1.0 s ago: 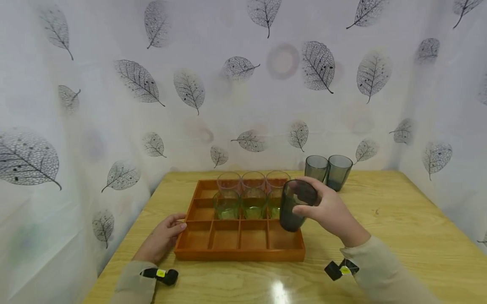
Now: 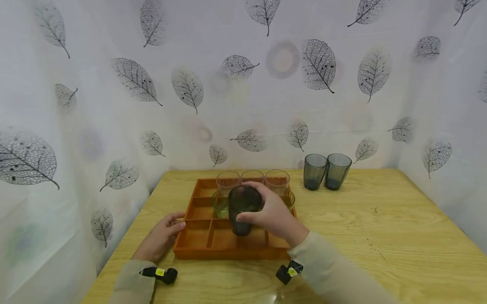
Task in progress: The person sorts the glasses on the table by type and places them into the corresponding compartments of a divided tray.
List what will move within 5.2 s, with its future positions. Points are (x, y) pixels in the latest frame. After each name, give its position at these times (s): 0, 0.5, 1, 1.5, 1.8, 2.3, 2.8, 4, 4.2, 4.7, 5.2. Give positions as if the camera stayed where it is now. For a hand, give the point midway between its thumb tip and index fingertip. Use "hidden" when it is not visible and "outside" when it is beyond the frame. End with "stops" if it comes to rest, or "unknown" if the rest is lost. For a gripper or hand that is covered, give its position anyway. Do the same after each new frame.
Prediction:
dark gray glass: (243, 209) (228, 218) (221, 226) stops
right hand: (239, 199) (222, 209) (214, 220) (217, 217) (225, 212) (237, 204) (256, 193) (324, 172) (336, 166) (348, 158) (342, 157)

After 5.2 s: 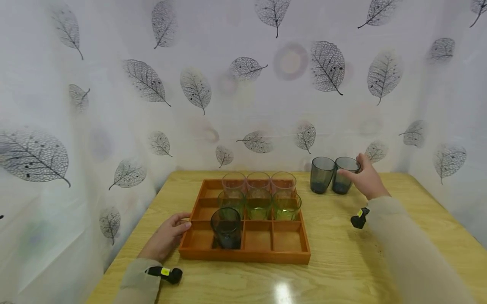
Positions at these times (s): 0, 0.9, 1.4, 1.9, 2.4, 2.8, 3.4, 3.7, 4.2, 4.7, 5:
dark gray glass: (345, 176) (344, 175) (346, 182) (348, 188) (348, 193) (341, 197) (322, 203) (312, 207) (288, 214) (268, 224) (262, 229)
right hand: (350, 160) (345, 165) (347, 172) (349, 179) (348, 183) (342, 184) (320, 193) (311, 197) (285, 205) (265, 218) (258, 223)

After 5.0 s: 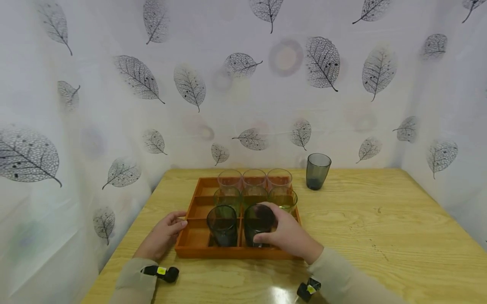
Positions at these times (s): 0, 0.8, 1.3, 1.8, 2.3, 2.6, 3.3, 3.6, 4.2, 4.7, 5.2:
dark gray glass: (317, 171) (317, 171) (317, 171) (317, 171) (317, 171) (317, 171) (317, 171) (317, 171) (316, 170) (315, 175) (317, 185)
right hand: (254, 220) (250, 219) (256, 211) (274, 195) (295, 179) (309, 168) (323, 157) (322, 158) (318, 159) (319, 164) (319, 175)

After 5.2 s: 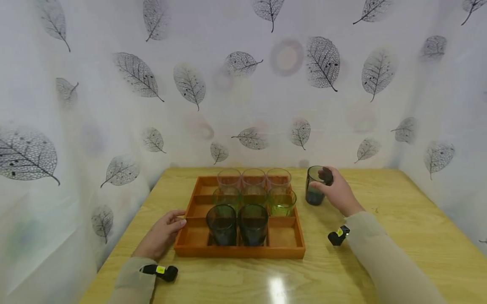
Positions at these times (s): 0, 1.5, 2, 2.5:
dark gray glass: (317, 185) (310, 205) (294, 213) (291, 220)
right hand: (318, 175) (306, 196) (291, 205) (285, 213)

